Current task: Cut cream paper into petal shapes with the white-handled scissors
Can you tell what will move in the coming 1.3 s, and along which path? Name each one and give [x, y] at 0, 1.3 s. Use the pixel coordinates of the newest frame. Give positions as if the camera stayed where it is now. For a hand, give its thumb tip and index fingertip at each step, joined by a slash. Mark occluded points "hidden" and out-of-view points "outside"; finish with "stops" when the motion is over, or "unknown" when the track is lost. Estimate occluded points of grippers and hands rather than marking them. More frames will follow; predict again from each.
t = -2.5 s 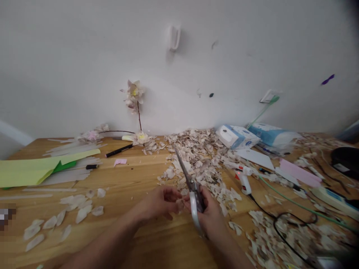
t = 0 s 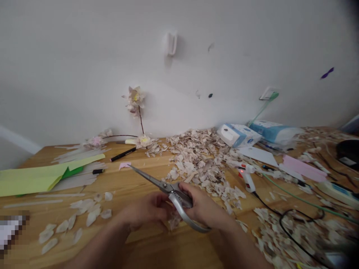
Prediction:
white-handled scissors: [171, 191] [192, 181]
translucent cream petal piece: [174, 220] [174, 199]
left hand: [177, 221]/[185, 210] [175, 198]/[174, 186]
right hand: [178, 212]/[178, 201] [176, 196]/[186, 188]

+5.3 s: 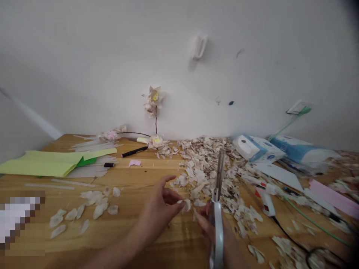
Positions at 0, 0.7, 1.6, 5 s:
white-handled scissors: [217, 207] [208, 207] [209, 208] [195, 220]
translucent cream petal piece: [186, 205] [188, 214] [187, 216] [174, 182]
left hand: [186, 202]/[176, 178] [189, 210]/[177, 183] [190, 216]/[179, 187] [176, 179]/[158, 164]
right hand: [193, 213]/[199, 212] [194, 218]/[201, 208] [192, 219]/[202, 209] [194, 223]/[192, 210]

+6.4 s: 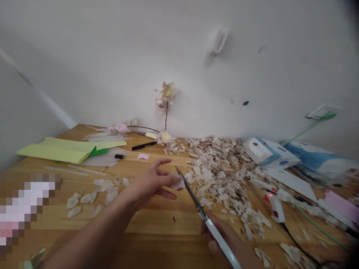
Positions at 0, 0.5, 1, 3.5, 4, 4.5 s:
translucent cream petal piece: [179, 182] [176, 178] [176, 174] [183, 176] [179, 178] [181, 179]
left hand: [181, 179]/[172, 161] [181, 176]/[173, 160] [179, 174]/[172, 160] [189, 174]/[177, 159] [185, 175]/[173, 156] [186, 179]/[174, 158]
right hand: [202, 235]/[194, 222] [210, 243]/[201, 229] [211, 244]/[207, 236] unknown

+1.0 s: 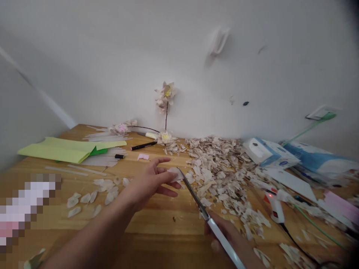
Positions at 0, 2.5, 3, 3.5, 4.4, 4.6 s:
white-handled scissors: [208, 217] hidden [202, 215] [203, 214] [205, 214] [215, 202]
translucent cream petal piece: [176, 174] [183, 176] [179, 178] [181, 179] [180, 179] [185, 192]
left hand: [179, 174]/[172, 160] [190, 174]/[177, 159] [185, 175]/[173, 156] [186, 179]/[174, 158] [183, 177]/[173, 157] [188, 194]/[181, 169]

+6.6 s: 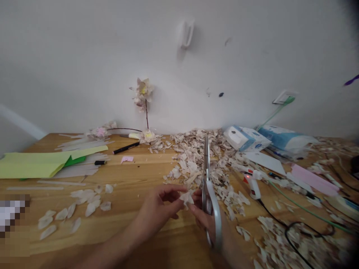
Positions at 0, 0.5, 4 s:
white-handled scissors: [208, 184] [201, 187] hidden
translucent cream petal piece: [187, 198] [185, 201] [162, 169]
left hand: [188, 199]/[187, 192] [185, 205]/[189, 192] [161, 165]/[164, 166]

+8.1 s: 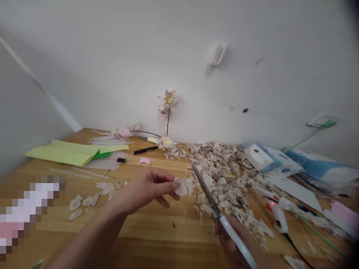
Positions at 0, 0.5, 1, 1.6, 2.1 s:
white-handled scissors: hidden hidden [215, 223] [214, 222] [217, 213]
translucent cream petal piece: [182, 187] [195, 195] [176, 175] [188, 192] [192, 186]
left hand: [183, 185]/[184, 194] [196, 194]/[196, 199] [177, 172]/[179, 176] [193, 190]/[190, 197] [189, 185]/[194, 187]

